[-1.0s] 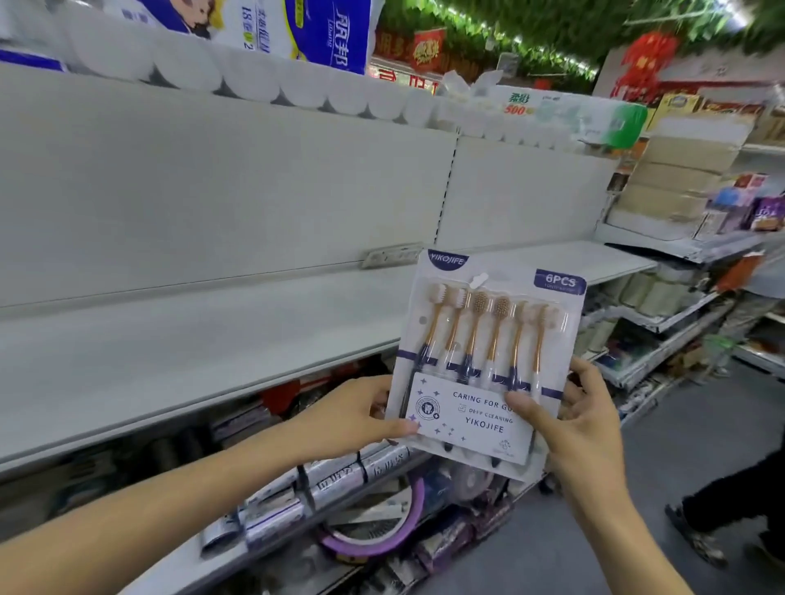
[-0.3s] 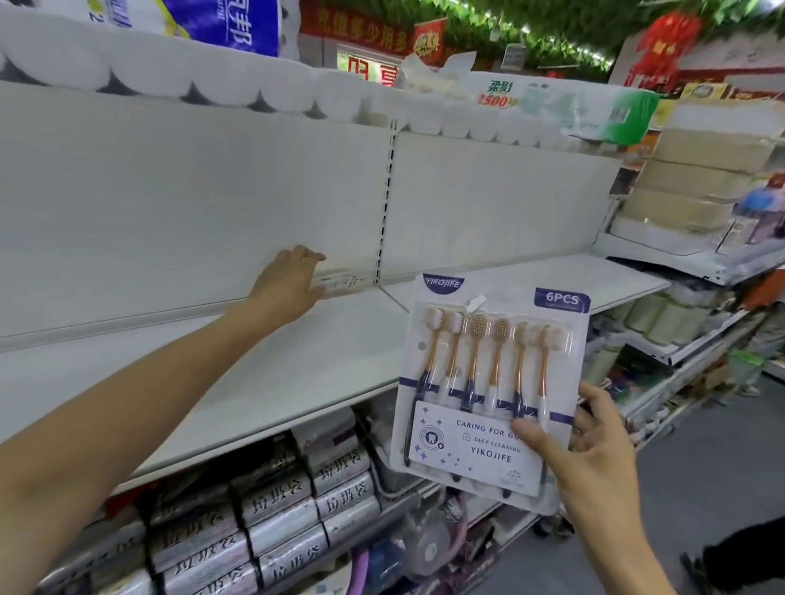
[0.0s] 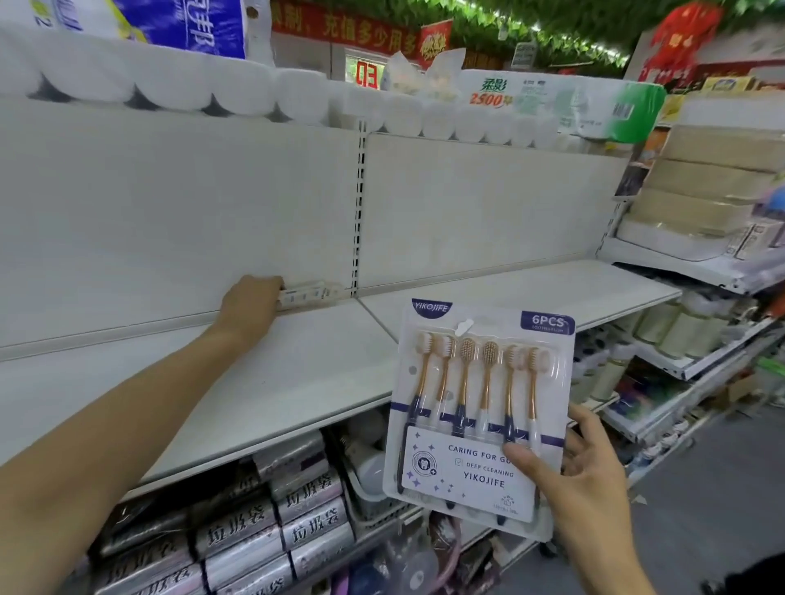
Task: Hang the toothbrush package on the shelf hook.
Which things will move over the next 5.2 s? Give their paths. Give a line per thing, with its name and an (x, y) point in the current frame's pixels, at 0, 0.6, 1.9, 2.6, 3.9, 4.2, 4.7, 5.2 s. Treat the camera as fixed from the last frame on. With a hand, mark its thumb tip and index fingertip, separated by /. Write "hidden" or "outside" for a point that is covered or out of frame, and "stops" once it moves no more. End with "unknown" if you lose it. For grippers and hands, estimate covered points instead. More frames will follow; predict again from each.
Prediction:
six-pack of YIKOJIFE toothbrushes: (480, 415) (388, 389) hidden hidden hidden hidden hidden hidden
green children's toothbrush in yellow bear package: (307, 294) (214, 298) hidden hidden hidden hidden hidden hidden
left hand: (268, 300)/(276, 295) (203, 319)/(221, 297) unknown
right hand: (504, 454)/(538, 403) (419, 418)/(442, 371) unknown

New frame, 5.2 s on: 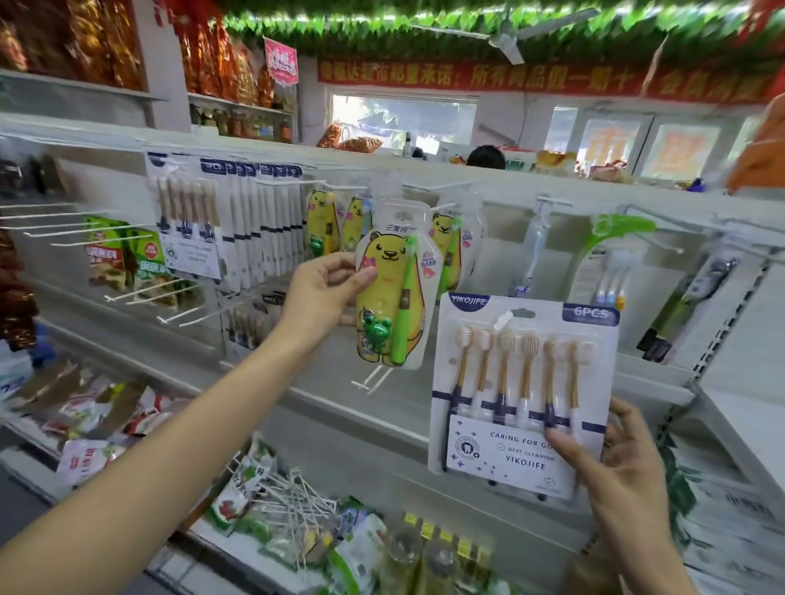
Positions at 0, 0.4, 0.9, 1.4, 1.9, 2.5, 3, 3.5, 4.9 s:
six-pack of YIKOJIFE toothbrushes: (522, 395) (536, 405) (513, 415) (503, 424) (443, 417) (246, 422) (148, 404) (163, 375) (229, 334)
green children's toothbrush in yellow bear package: (396, 286) (418, 271) (442, 266) (457, 258) (454, 266) (454, 266) (454, 266) (454, 266) hidden
left hand: (372, 272)/(373, 268) (392, 254)/(393, 253) (413, 242)/(414, 241) (431, 239)/(432, 240) (379, 284)/(383, 264) (192, 472)/(208, 437) (105, 440)/(117, 420) (132, 399)/(143, 383) (211, 349)/(215, 342)
right hand: (548, 439)/(578, 404) (547, 453)/(591, 419) (507, 458)/(565, 438) (492, 478)/(553, 457) (428, 461)/(496, 449) (250, 456)/(276, 430) (178, 397)/(182, 387) (182, 366)/(188, 357) (258, 324)/(246, 333)

